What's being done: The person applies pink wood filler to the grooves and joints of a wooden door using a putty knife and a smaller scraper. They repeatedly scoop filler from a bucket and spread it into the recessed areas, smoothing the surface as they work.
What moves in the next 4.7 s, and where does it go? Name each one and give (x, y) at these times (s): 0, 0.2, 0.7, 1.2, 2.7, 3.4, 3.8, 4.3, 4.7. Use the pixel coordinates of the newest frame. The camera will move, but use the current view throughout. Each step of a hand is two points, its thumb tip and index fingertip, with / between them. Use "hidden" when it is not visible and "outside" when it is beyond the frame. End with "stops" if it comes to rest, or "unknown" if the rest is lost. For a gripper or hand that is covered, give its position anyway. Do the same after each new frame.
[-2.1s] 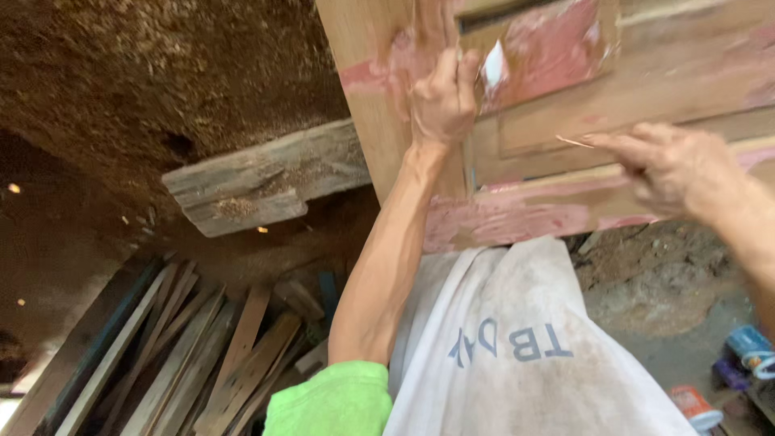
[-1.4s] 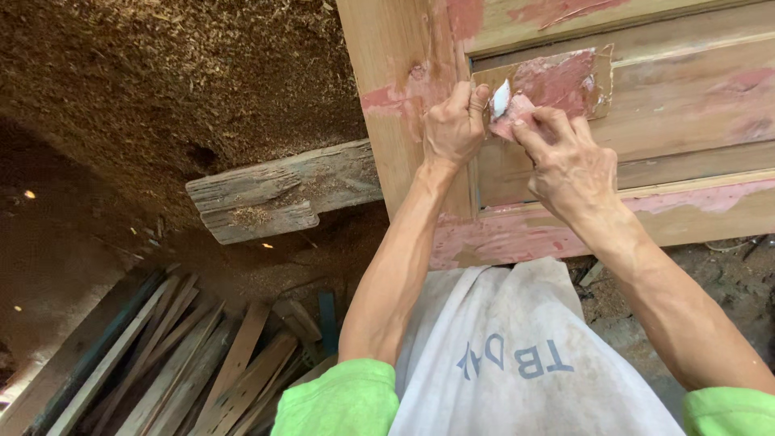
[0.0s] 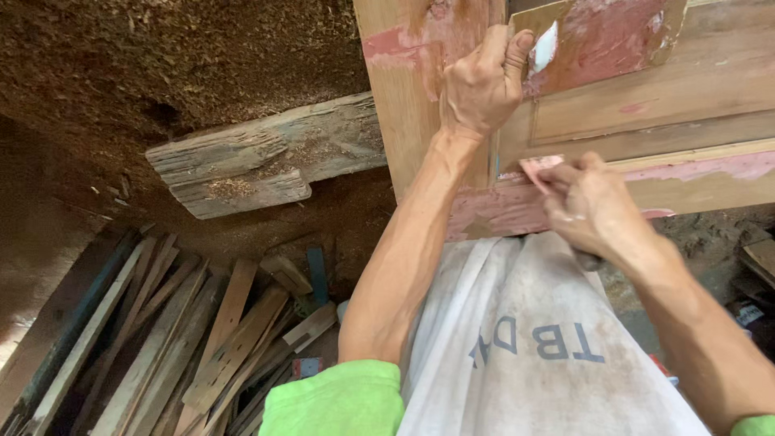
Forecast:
small rectangular mixing board smeared with pink filler: (599, 42) (601, 40) (602, 38) (603, 45) (605, 26) (599, 44) (604, 43) (606, 37) (602, 61)
putty knife with pink-coated blade and grey handle: (549, 178) (526, 186) (564, 195) (528, 201) (570, 74) (583, 182) (571, 183) (576, 177) (601, 199)
right hand: (557, 199)/(547, 172) (523, 208)/(519, 194) (553, 195)/(545, 188) (572, 227)/(533, 196) (596, 120)/(570, 80) (585, 204)/(579, 180) (570, 196)/(565, 192) (570, 198)/(561, 179) (606, 197)/(597, 192)

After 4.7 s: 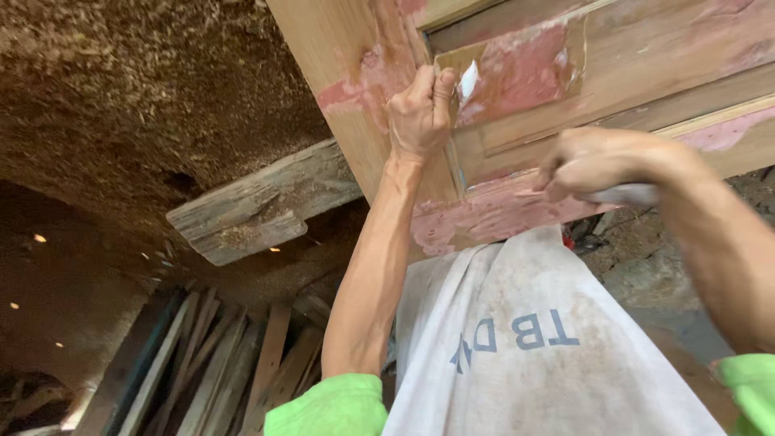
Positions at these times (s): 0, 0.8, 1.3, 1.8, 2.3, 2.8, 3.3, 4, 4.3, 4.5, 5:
small rectangular mixing board smeared with pink filler: (511, 71) (536, 67) (530, 79) stops
putty knife with pink-coated blade and grey handle: (559, 190) (507, 97) (582, 118) (568, 174) (569, 164) (611, 165) (531, 207) (501, 186) (463, 209) (442, 222) (525, 222)
left hand: (450, 69)/(442, 88) (468, 71)/(451, 87) stops
right hand: (562, 188)/(556, 185) (524, 124)/(508, 99) (586, 130)/(575, 109) (570, 191)/(563, 180) (577, 179)/(574, 188) (617, 182)/(605, 165) (536, 202)/(547, 163) (514, 181)/(554, 163) (471, 196)/(520, 177) (446, 210)/(466, 193) (522, 207)/(501, 175)

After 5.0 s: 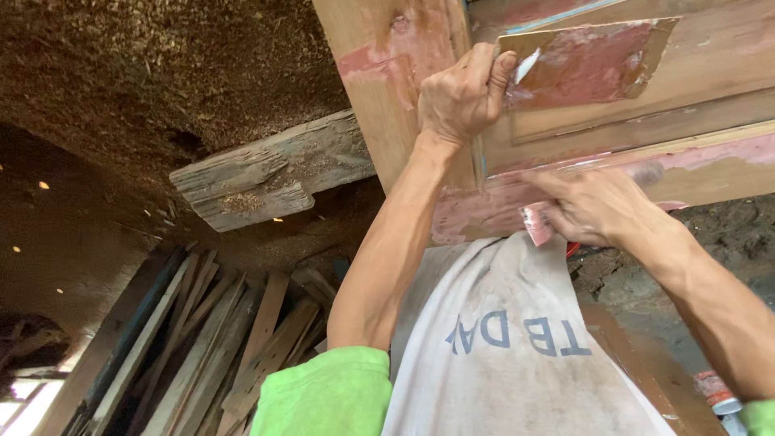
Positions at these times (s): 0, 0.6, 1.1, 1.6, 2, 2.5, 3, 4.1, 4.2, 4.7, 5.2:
small rectangular mixing board smeared with pink filler: (584, 64) (584, 64) (581, 63) (585, 45) (586, 49) (590, 56) (593, 45) stops
putty knife with pink-coated blade and grey handle: (545, 220) (557, 196) (682, 175) (571, 96) (538, 83) (704, 156) (651, 159) (638, 162) (667, 161) (684, 158) (712, 125)
left hand: (511, 55)/(491, 65) (511, 54)/(491, 63) (511, 52)/(489, 67) (511, 35)/(490, 59) (511, 37)/(490, 59) (515, 50)/(496, 65) (513, 45)/(491, 66) stops
right hand: (544, 204)/(525, 169) (552, 194)/(511, 171) (684, 165)/(660, 138) (574, 130)/(570, 93) (539, 132)/(529, 96) (704, 182)/(709, 151) (648, 185)/(642, 171) (634, 157)/(667, 174) (668, 157)/(681, 164) (672, 182)/(667, 160) (746, 134)/(709, 112)

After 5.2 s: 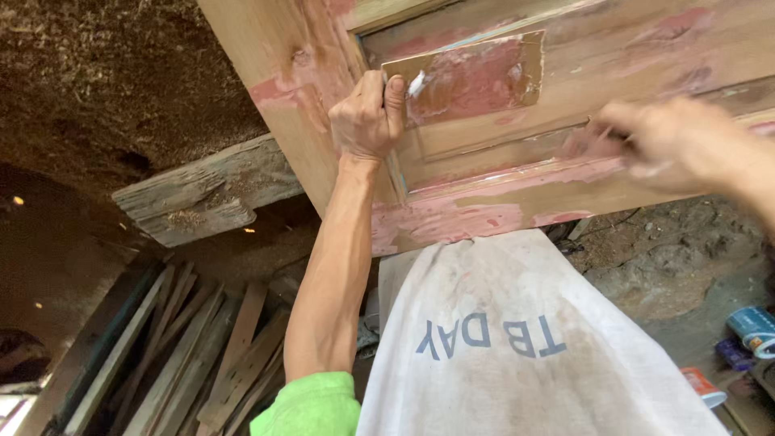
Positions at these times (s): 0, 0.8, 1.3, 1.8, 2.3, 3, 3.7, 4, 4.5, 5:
small rectangular mixing board smeared with pink filler: (465, 79) (466, 80) (464, 77) (463, 84) (530, 94) (589, 69) (570, 41) (596, 20) (600, 8) (599, 10)
putty knife with pink-coated blade and grey handle: (590, 143) (576, 187) (611, 164) (453, 195) (564, 173) (548, 101) (594, 138) (627, 152) (607, 155) (650, 145)
left hand: (397, 75)/(387, 90) (398, 75)/(384, 91) (398, 73)/(385, 89) (396, 79)/(385, 93) (468, 84)/(470, 95) (505, 73)/(508, 74) (501, 41)/(500, 44) (521, 15)/(507, 14) stops
right hand: (614, 152)/(588, 131) (562, 192)/(542, 175) (630, 163)/(629, 135) (452, 188)/(497, 174) (546, 197)/(560, 157) (542, 121)/(536, 103) (594, 161)/(606, 152) (630, 172)/(625, 147) (618, 168)/(611, 167) (642, 169)/(650, 148)

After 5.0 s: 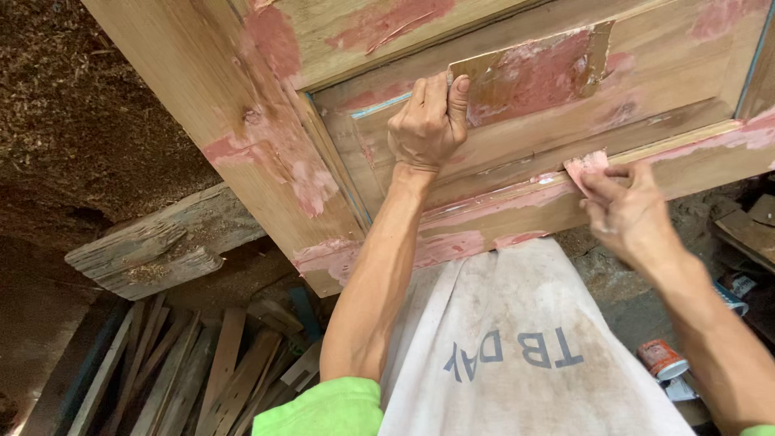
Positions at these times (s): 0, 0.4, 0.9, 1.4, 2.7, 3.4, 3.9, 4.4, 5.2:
small rectangular mixing board smeared with pink filler: (529, 75) (532, 72) (535, 76) (537, 75) (532, 78) (455, 99) (378, 182) (384, 210) (377, 241)
putty knife with pink-coated blade and grey handle: (591, 174) (641, 161) (535, 187) (480, 215) (518, 209) (497, 202) (485, 198) (529, 172) (502, 200)
left hand: (462, 77)/(448, 72) (464, 76)/(451, 75) (466, 78)/(451, 77) (468, 77)/(453, 78) (468, 79)/(453, 73) (389, 108)/(400, 109) (332, 231)/(350, 225) (365, 276)/(366, 252) (364, 302)/(369, 281)
right hand: (586, 197)/(591, 177) (664, 175)/(661, 154) (547, 190)/(599, 159) (493, 216)/(510, 185) (533, 216)/(557, 172) (520, 215)/(495, 190) (510, 197)/(482, 196) (563, 172)/(529, 166) (523, 198)/(503, 191)

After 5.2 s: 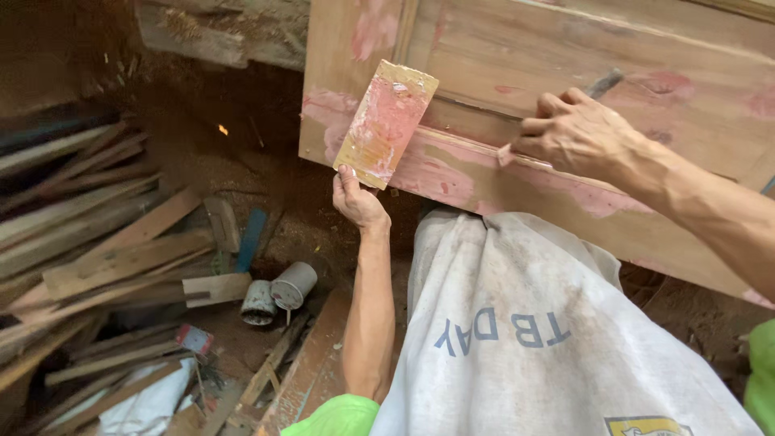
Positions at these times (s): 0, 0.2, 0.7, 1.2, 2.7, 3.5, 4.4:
small rectangular mixing board smeared with pink filler: (386, 125) (404, 111) (564, 51) (593, 45) (360, 73) (310, 46) (295, 78)
putty knife with pink-coated blade and grey handle: (515, 151) (579, 169) (596, 98) (575, 106) outside outside outside
left hand: (337, 167)/(353, 159) (351, 145)/(365, 138) (493, 48)/(496, 60) (524, 31)/(520, 44) (316, 124)/(330, 113) (272, 100)/(294, 98) (263, 131)/(283, 124)
right hand: (534, 155)/(519, 147) (620, 174)/(577, 164) (604, 151)/(608, 97) (565, 123)/(574, 112) outside (426, 34)/(421, 7) outside

